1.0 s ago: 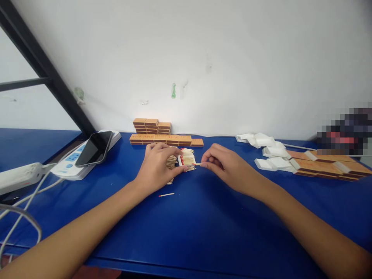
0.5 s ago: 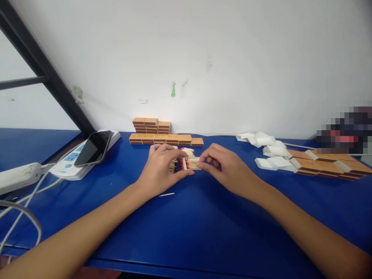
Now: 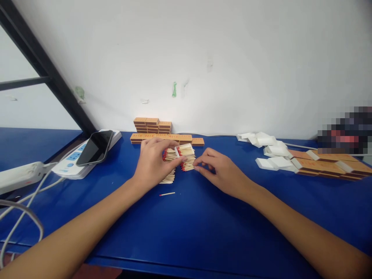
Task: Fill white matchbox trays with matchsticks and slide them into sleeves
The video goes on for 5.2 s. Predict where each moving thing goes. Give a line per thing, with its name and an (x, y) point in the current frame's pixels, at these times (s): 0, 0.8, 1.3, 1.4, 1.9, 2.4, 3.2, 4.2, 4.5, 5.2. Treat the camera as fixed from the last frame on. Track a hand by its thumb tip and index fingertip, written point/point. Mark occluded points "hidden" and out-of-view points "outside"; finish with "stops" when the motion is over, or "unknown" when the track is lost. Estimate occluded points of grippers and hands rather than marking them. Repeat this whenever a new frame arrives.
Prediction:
white matchbox tray: (184, 150) (190, 161) (186, 156) (183, 152) (184, 153) (184, 153) (184, 154) (185, 156) (194, 166) (193, 165)
small bunch of matchsticks: hidden hidden hidden hidden hidden (191, 174) (190, 176) (193, 168) (196, 161) hidden
left hand: (185, 159)/(179, 147) (191, 170)/(185, 156) (188, 163)/(181, 152) (185, 159)/(178, 150) (185, 160)/(179, 150) (185, 161)/(180, 151) (186, 161)/(179, 151) (186, 164)/(180, 153) (195, 176)/(190, 160) (195, 175)/(190, 160)
right hand: (198, 167)/(195, 168) (204, 159)/(203, 162) (202, 160)/(201, 162) (199, 165)/(195, 166) (198, 172)/(197, 175) (196, 174)/(197, 176) (197, 175)/(199, 177) (202, 165)/(202, 169) (203, 160)/(202, 163) (200, 164)/(195, 165)

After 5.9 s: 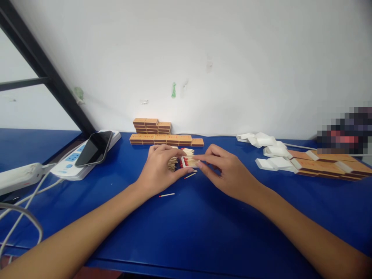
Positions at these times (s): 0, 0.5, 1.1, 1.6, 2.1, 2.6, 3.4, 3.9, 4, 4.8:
white matchbox tray: (189, 162) (183, 155) (183, 155) (183, 156) (184, 157) (191, 163) (181, 153) stops
small bunch of matchsticks: hidden hidden (190, 173) (190, 173) (192, 172) (193, 163) hidden hidden hidden hidden
left hand: (192, 170)/(186, 157) (185, 161)/(179, 151) (186, 162)/(179, 152) (185, 162)/(179, 153) (185, 165)/(178, 153) (193, 174)/(187, 159) (184, 159)/(176, 151) stops
right hand: (201, 164)/(191, 160) (199, 170)/(196, 170) (195, 173)/(196, 174) (196, 173)/(197, 175) (200, 168)/(201, 172) (199, 163)/(199, 167) (197, 170)/(195, 170) (197, 170)/(197, 171) (196, 169)/(196, 171) (199, 173)/(199, 176)

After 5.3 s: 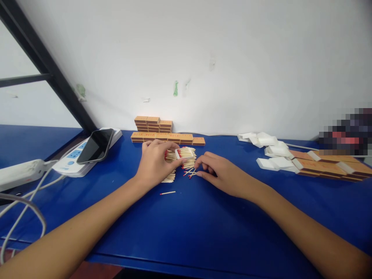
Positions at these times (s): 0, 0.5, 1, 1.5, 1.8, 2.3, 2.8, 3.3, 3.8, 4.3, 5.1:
white matchbox tray: (184, 153) (185, 153) (184, 153) (185, 154) (185, 155) (193, 163) (193, 164) (193, 164) (186, 156) stops
small bunch of matchsticks: (194, 175) (193, 175) (194, 176) (194, 177) (195, 162) (195, 161) hidden hidden hidden hidden hidden
left hand: (186, 160)/(178, 150) (186, 160)/(179, 151) (186, 160)/(179, 151) (186, 160)/(179, 151) (187, 163)/(180, 152) (195, 174)/(189, 158) (196, 175)/(191, 160) (195, 174)/(190, 159) (187, 163)/(181, 152) stops
right hand: (200, 173)/(198, 171) (200, 171)/(199, 175) (202, 172)/(203, 177) (201, 174)/(202, 178) (203, 162)/(203, 165) (202, 162)/(201, 163) (201, 166)/(188, 166) (204, 164)/(190, 162) (201, 168)/(196, 163) (196, 174)/(194, 176) (200, 173)/(202, 179)

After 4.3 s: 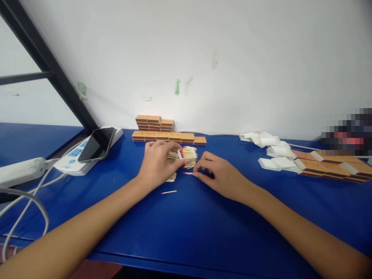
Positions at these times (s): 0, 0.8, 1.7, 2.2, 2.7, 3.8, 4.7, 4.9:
white matchbox tray: (186, 153) (186, 154) (188, 155) (188, 156) (193, 162) (195, 165) (188, 157) (187, 155)
orange matchbox sleeve: (167, 122) (167, 122) (167, 122) (167, 122) (167, 122) (167, 122) (164, 119) (169, 111)
small bunch of matchsticks: (189, 174) (194, 177) (199, 177) (198, 185) (197, 162) hidden hidden hidden
left hand: (188, 160)/(182, 150) (188, 161)/(182, 151) (189, 162)/(183, 151) (189, 163)/(183, 152) (194, 172)/(188, 156) (197, 176)/(192, 160) (189, 165)/(183, 153) (187, 163)/(181, 152)
right hand: (197, 173)/(196, 175) (202, 172)/(203, 179) (205, 173)/(209, 179) (206, 183)/(206, 186) (206, 160)/(206, 164) (201, 164)/(202, 165) (167, 122)/(172, 122) (176, 113)/(179, 118)

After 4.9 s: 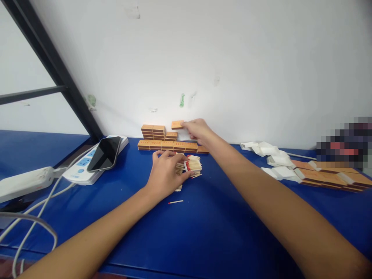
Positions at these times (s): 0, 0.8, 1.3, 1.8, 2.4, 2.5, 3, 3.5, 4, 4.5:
orange matchbox sleeve: (177, 125) (220, 164) (221, 166) (211, 170) (208, 178) (209, 179) (207, 164) (204, 146) stops
left hand: (193, 173)/(187, 162) (199, 176)/(192, 162) (199, 179)/(195, 163) (205, 185)/(199, 163) (207, 202)/(206, 165) (207, 204)/(206, 166) (199, 180)/(198, 155) (183, 159)/(183, 151) (185, 160)/(185, 156) (188, 162)/(186, 161)
right hand: (181, 124)/(184, 128) (217, 165)/(220, 168) (219, 165)/(221, 167) (215, 167)/(205, 159) (209, 176)/(196, 164) (209, 177)/(196, 165) (210, 168)/(206, 158) (207, 151)/(206, 144) (192, 134)/(193, 137) (231, 134)/(233, 137)

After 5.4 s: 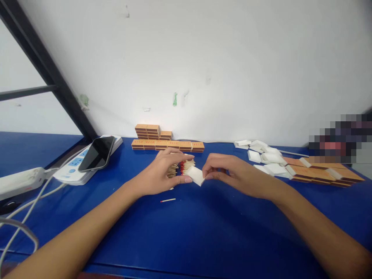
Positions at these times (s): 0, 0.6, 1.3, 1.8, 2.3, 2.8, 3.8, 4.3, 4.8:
white matchbox tray: (195, 175) (175, 149) (180, 156) (181, 160) (186, 164) (182, 161) stops
red-tipped matchstick: (168, 200) (168, 200) (192, 176) (191, 174) hidden hidden hidden hidden hidden
left hand: (191, 182)/(197, 160) (176, 157)/(172, 148) (179, 163)/(175, 154) (182, 168)/(177, 157) (186, 174)/(182, 160) (182, 168)/(177, 158) stops
right hand: (207, 173)/(205, 180) (174, 199)/(175, 202) (196, 174)/(197, 174) (198, 170)/(200, 174) (198, 165)/(198, 168) (196, 174)/(196, 178) (196, 173)/(195, 175) (197, 173)/(197, 176) (195, 177)/(197, 180)

